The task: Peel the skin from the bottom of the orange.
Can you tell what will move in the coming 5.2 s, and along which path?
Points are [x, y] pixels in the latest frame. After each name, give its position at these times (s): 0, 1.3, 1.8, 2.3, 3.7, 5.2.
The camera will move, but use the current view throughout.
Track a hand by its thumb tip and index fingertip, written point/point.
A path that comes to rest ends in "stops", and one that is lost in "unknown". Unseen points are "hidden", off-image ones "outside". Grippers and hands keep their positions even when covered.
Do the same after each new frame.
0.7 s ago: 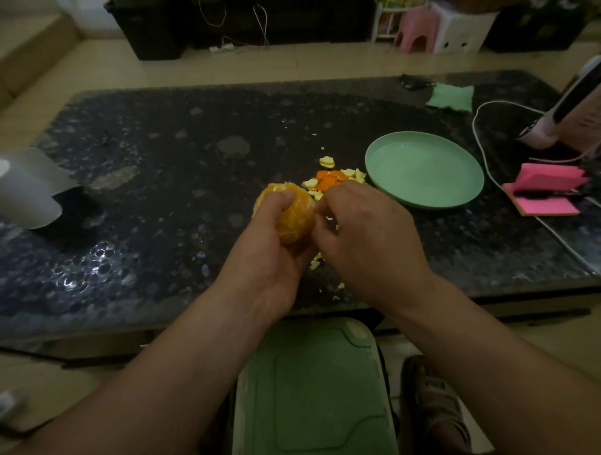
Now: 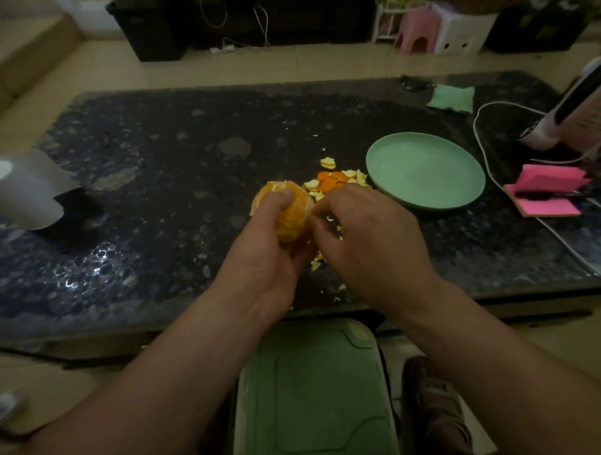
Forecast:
peeled orange: [283, 210] [285, 208] [286, 205] [285, 197] [309, 199] [332, 186]
left hand: [293, 195]/[305, 199] [283, 190]/[304, 198] [272, 183]/[311, 193] [276, 179]/[299, 180] [340, 228]/[294, 164] [331, 228]/[303, 144]
right hand: [316, 219]/[321, 220] [304, 210]/[312, 211] [334, 202]/[336, 207] [330, 208]/[331, 189] [341, 183]/[325, 187] [335, 209]/[340, 160]

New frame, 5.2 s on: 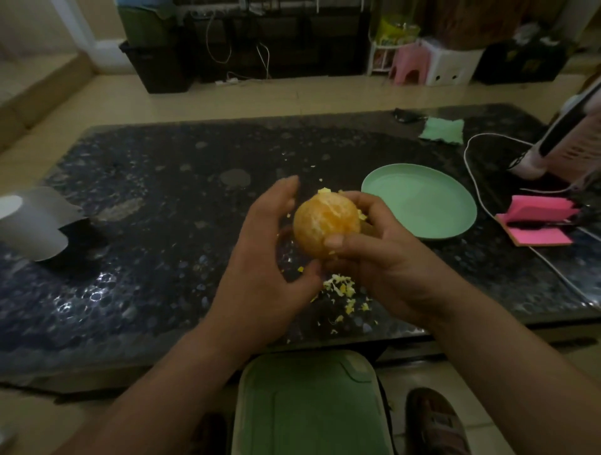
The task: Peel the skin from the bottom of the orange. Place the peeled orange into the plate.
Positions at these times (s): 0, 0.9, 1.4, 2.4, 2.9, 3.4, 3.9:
peeled orange: [326, 224] [303, 242] [305, 242] [293, 242] [341, 232] [427, 175] [404, 180]
left hand: [325, 264]/[298, 186] [320, 278]/[297, 209] [320, 278]/[301, 210] [276, 222]/[322, 244] [311, 212]/[342, 269] [303, 202]/[311, 213] [306, 200]/[310, 205]
right hand: [328, 248]/[334, 198] [318, 238]/[329, 232] [333, 220]/[337, 229] [293, 274]/[309, 203] [324, 253]/[335, 208] [412, 196]/[435, 161] [386, 198]/[412, 162]

